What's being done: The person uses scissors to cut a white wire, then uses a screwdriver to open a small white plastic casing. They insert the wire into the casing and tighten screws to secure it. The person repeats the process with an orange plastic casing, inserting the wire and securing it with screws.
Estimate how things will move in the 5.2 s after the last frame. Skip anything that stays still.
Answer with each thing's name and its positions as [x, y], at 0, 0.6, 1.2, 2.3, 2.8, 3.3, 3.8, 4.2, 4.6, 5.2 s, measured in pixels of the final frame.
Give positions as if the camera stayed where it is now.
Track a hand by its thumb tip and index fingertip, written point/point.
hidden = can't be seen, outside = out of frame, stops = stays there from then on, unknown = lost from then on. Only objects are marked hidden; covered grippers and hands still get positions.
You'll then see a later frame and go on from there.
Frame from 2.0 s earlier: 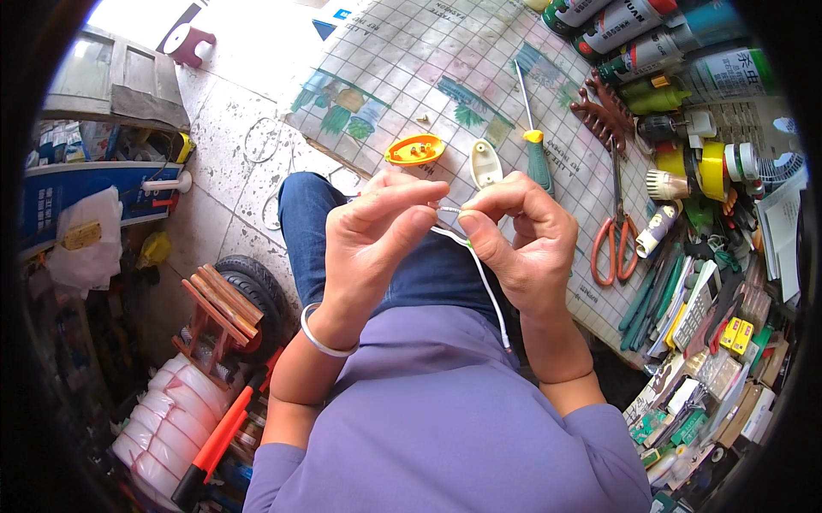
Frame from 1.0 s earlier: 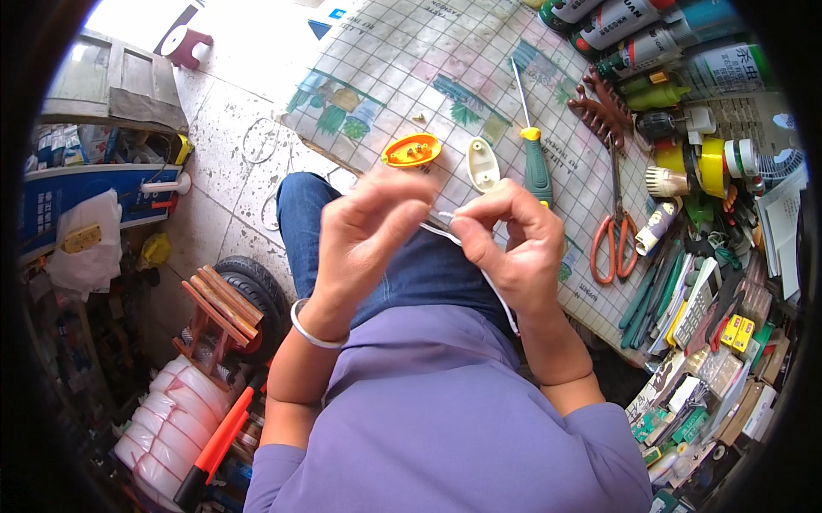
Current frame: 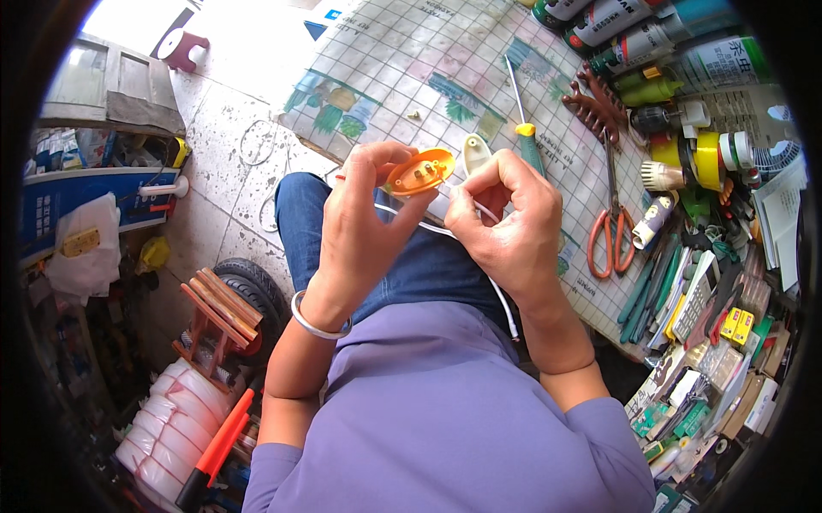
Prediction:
orange oval plastic casing: [420, 172] [429, 182] [437, 186] [424, 197] [411, 170] [418, 159] stops
white electrical wire: [437, 230] [436, 228] [454, 238] [457, 251] [434, 236] [427, 231] stops
green and yellow screwdriver: [525, 132] [525, 132] [525, 132] [525, 132] [544, 133] [568, 155] [546, 168] [525, 172] [505, 176] [479, 182]
left hand: [425, 193]/[404, 156] [432, 199]/[416, 176] [436, 206]/[426, 164] [452, 222]/[421, 152] [434, 187]/[412, 140] [441, 176]/[426, 129] stops
right hand: [457, 196]/[476, 194] [456, 195]/[474, 197] [459, 203]/[470, 199] [462, 221]/[474, 202] [539, 191]/[555, 152] [676, 211]/[697, 144] [648, 216]/[670, 157] [603, 197]/[607, 165] [463, 183]/[431, 164] [456, 174]/[447, 152]

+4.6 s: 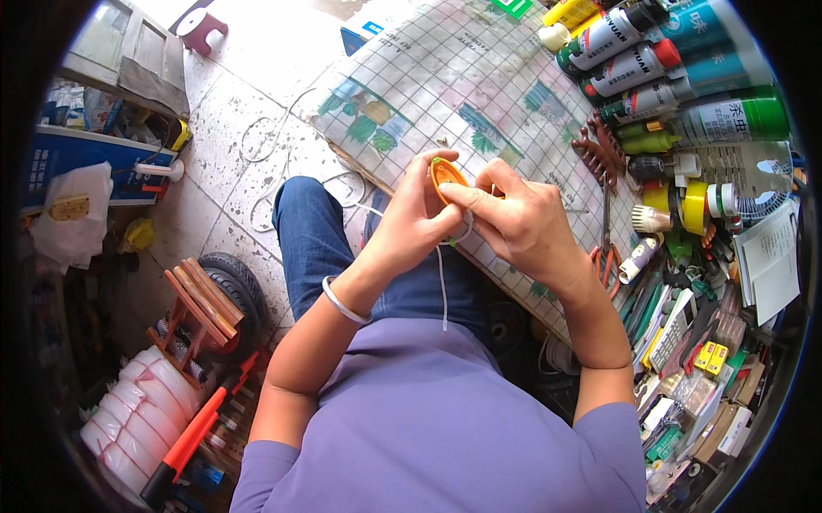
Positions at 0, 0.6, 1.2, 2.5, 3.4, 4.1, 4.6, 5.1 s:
white electrical wire: [439, 251] [436, 249] [434, 249] [433, 249] [431, 262] stops
green and yellow screwdriver: [525, 207] [499, 210] [496, 198] [537, 167] [535, 169] [542, 173] [544, 178] [540, 190]
right hand: [480, 209]/[456, 188] [476, 200]/[471, 179] [488, 197]/[483, 174] [609, 172]/[621, 105] [638, 178]/[631, 118] [631, 183]/[635, 130] [614, 206]/[641, 160] [596, 236]/[630, 171]

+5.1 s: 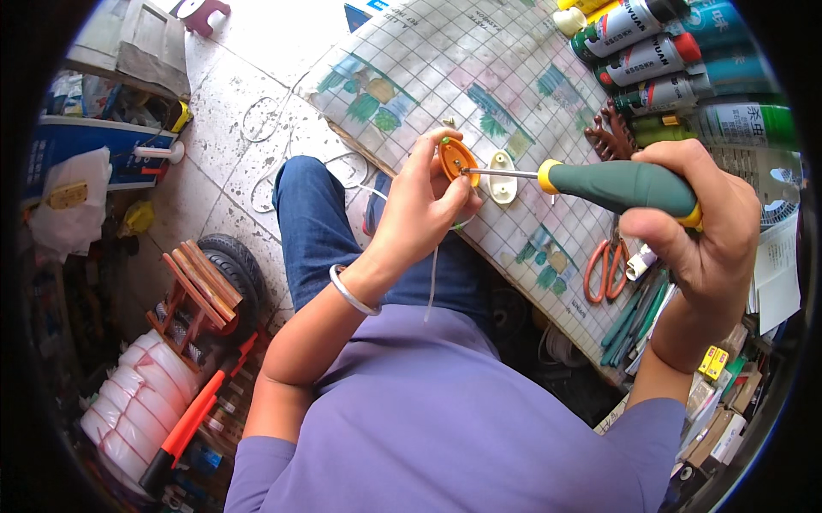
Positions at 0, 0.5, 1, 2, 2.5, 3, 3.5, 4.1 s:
orange oval plastic casing: [459, 163] [456, 157] [441, 138] [442, 183] [461, 216] [468, 222] [465, 225] [453, 187]
white electrical wire: [435, 253] [435, 248] [436, 224] [469, 246] [471, 273] [477, 274] [471, 297] [449, 250]
green and yellow screwdriver: [555, 177] [550, 184] [577, 157] stops
left hand: [468, 176]/[462, 139] [469, 176]/[461, 137] [454, 152]/[443, 107] [458, 204]/[438, 137] [477, 242]/[463, 176] [479, 248]/[469, 182] [488, 262]/[468, 184] [468, 212]/[448, 158]
right hand: [617, 234]/[652, 165] [613, 237]/[636, 163] [583, 209]/[602, 209] [483, 227]/[493, 219] [477, 249]/[507, 242] [484, 257]/[512, 259] [487, 254]/[509, 249] [520, 200]/[523, 173]

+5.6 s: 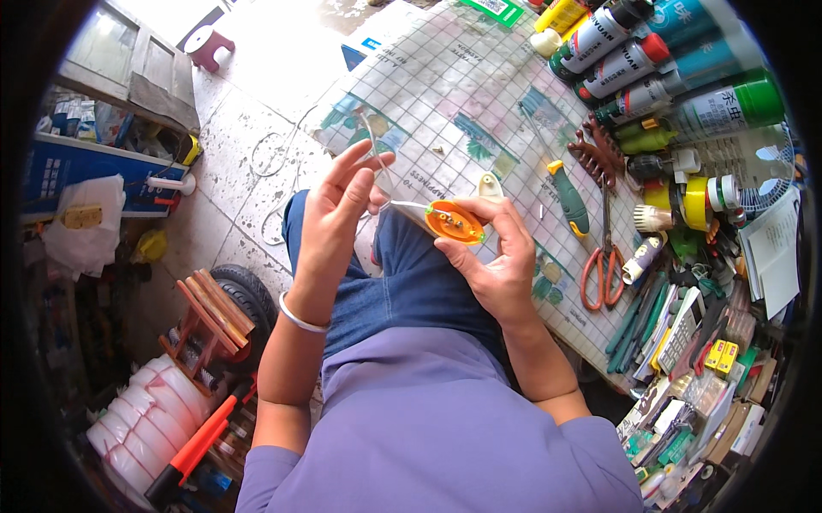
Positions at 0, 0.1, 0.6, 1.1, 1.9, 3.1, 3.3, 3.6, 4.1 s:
orange oval plastic casing: [453, 222] [452, 220] [455, 199] [455, 206] [452, 199] [464, 201] [461, 199] [453, 199] [445, 190]
white electrical wire: [396, 204] [397, 203] [395, 202] [424, 181] [466, 230] [462, 230] [460, 226] [455, 226] [438, 222]
left hand: [366, 170]/[369, 141] [362, 159]/[372, 141] [433, 244]/[436, 223] [428, 195]/[452, 185] [422, 195]/[441, 182] [438, 202]/[452, 185] [432, 205]/[449, 181] [416, 197]/[444, 180] [415, 182]/[443, 172]
right hand: [443, 240]/[462, 204] [440, 236]/[458, 203] [439, 208]/[467, 187] [433, 219]/[465, 190] [464, 236]/[484, 230] [481, 247]/[491, 238] [496, 235]/[504, 231] [490, 231]/[498, 228] [506, 229]/[516, 217]

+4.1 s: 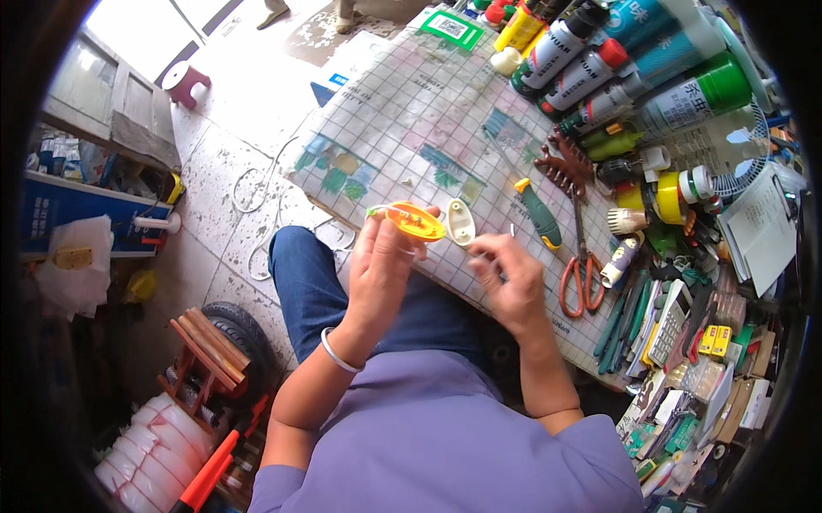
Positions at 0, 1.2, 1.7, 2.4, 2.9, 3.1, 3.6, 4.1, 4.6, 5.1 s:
white electrical wire: [411, 253] [368, 240] stops
green and yellow screwdriver: [523, 187] [512, 212] [498, 218] [473, 222] [452, 231] [462, 232] [476, 223] [489, 227] [496, 219] [552, 203]
left hand: [385, 218]/[412, 204] [408, 219]/[432, 205] [404, 217]/[431, 204] [401, 212]/[431, 208] stops
right hand: [478, 251]/[487, 239] [602, 202]/[607, 174] [577, 209]/[597, 174] [543, 252]/[570, 167] [530, 263]/[568, 178] [541, 247]/[574, 168] [559, 230]/[577, 165] [572, 233]/[568, 167] [575, 233]/[574, 181] [583, 228]/[602, 218]

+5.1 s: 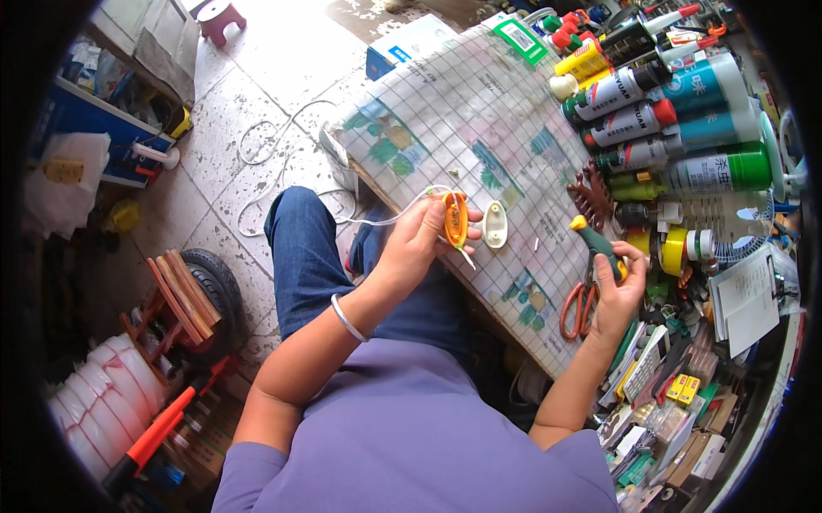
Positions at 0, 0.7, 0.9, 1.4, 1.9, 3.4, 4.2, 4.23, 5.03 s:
white electrical wire: [396, 218] [426, 190] [425, 188] [396, 217] stops
right hand: [598, 255]/[617, 250] [563, 242]/[575, 233] [524, 202]/[524, 186] [517, 197]/[520, 191] [488, 219]/[487, 209] [477, 224]/[479, 214] stops

